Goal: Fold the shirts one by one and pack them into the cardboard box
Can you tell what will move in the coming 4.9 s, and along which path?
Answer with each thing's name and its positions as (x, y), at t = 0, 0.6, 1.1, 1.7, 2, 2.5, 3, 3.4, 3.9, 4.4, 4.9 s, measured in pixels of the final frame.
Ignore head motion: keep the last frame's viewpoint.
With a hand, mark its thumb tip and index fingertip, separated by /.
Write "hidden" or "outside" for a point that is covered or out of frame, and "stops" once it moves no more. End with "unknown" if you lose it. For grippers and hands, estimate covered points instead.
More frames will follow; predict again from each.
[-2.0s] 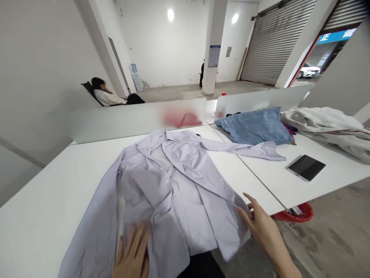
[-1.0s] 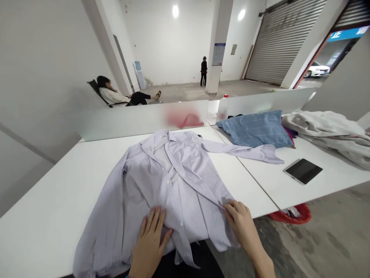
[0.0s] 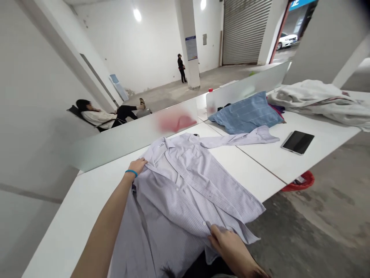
left hand: (144, 164)/(149, 164) (166, 153)/(165, 150) (163, 154)/(162, 156) (167, 155)/(165, 156) (162, 151)/(159, 152) (148, 157)/(150, 157) (144, 151)/(147, 152) (163, 151)/(166, 153) (163, 153)/(165, 149) unknown
right hand: (213, 235)/(211, 235) (227, 239)/(228, 234) (228, 243)/(228, 247) (241, 224)/(238, 226) (232, 238)/(226, 236) (201, 214)/(197, 209) (175, 202)/(175, 196) (217, 252)/(217, 247) (234, 239)/(233, 243) (242, 188)/(245, 190) (244, 181)/(248, 184)

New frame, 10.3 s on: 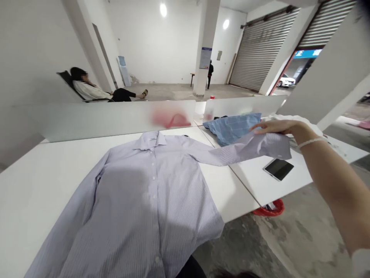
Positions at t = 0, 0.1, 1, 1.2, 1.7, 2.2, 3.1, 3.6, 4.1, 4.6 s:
lavender striped button-up shirt: (153, 193) (152, 193) (153, 194) (155, 188) (161, 182) (163, 183) (157, 185) (154, 188) (155, 182) (155, 184)
right hand: (255, 129)/(251, 129) (242, 114)/(236, 113) (197, 163)/(194, 151) (195, 158)/(194, 151) (200, 157)/(196, 153) (201, 154)/(200, 149) (197, 153)/(197, 154) (199, 157)/(199, 156) stops

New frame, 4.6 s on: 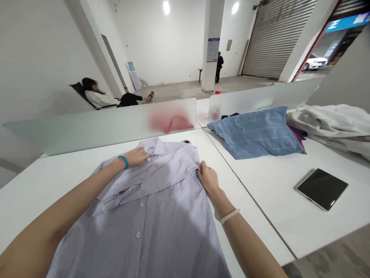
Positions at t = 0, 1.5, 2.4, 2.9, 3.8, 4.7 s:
lavender striped button-up shirt: (145, 207) (145, 206) (144, 211) (149, 204) (149, 195) (140, 226)
left hand: (145, 158)/(150, 158) (116, 184)/(113, 182) (118, 168)/(116, 168) (200, 158)/(202, 155) (204, 150)/(203, 146) outside
right hand: (201, 170)/(200, 169) (202, 171)/(203, 171) (200, 173)/(194, 164) (198, 175)/(193, 165) (199, 175)/(193, 162) (193, 178)/(189, 170)

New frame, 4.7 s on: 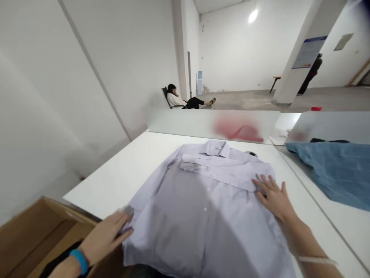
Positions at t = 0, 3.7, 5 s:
right hand: (257, 189)/(252, 180) (260, 167)/(259, 163) (247, 169)/(253, 166)

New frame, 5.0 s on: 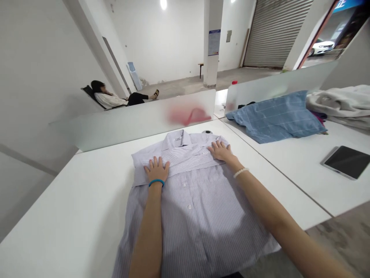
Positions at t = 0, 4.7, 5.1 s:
lavender striped button-up shirt: (190, 193) (188, 194) (184, 206)
left hand: (167, 163)/(160, 158) (128, 225)/(127, 233) unknown
right hand: (209, 148)/(211, 143) (252, 186)/(247, 178) (256, 199)/(248, 192)

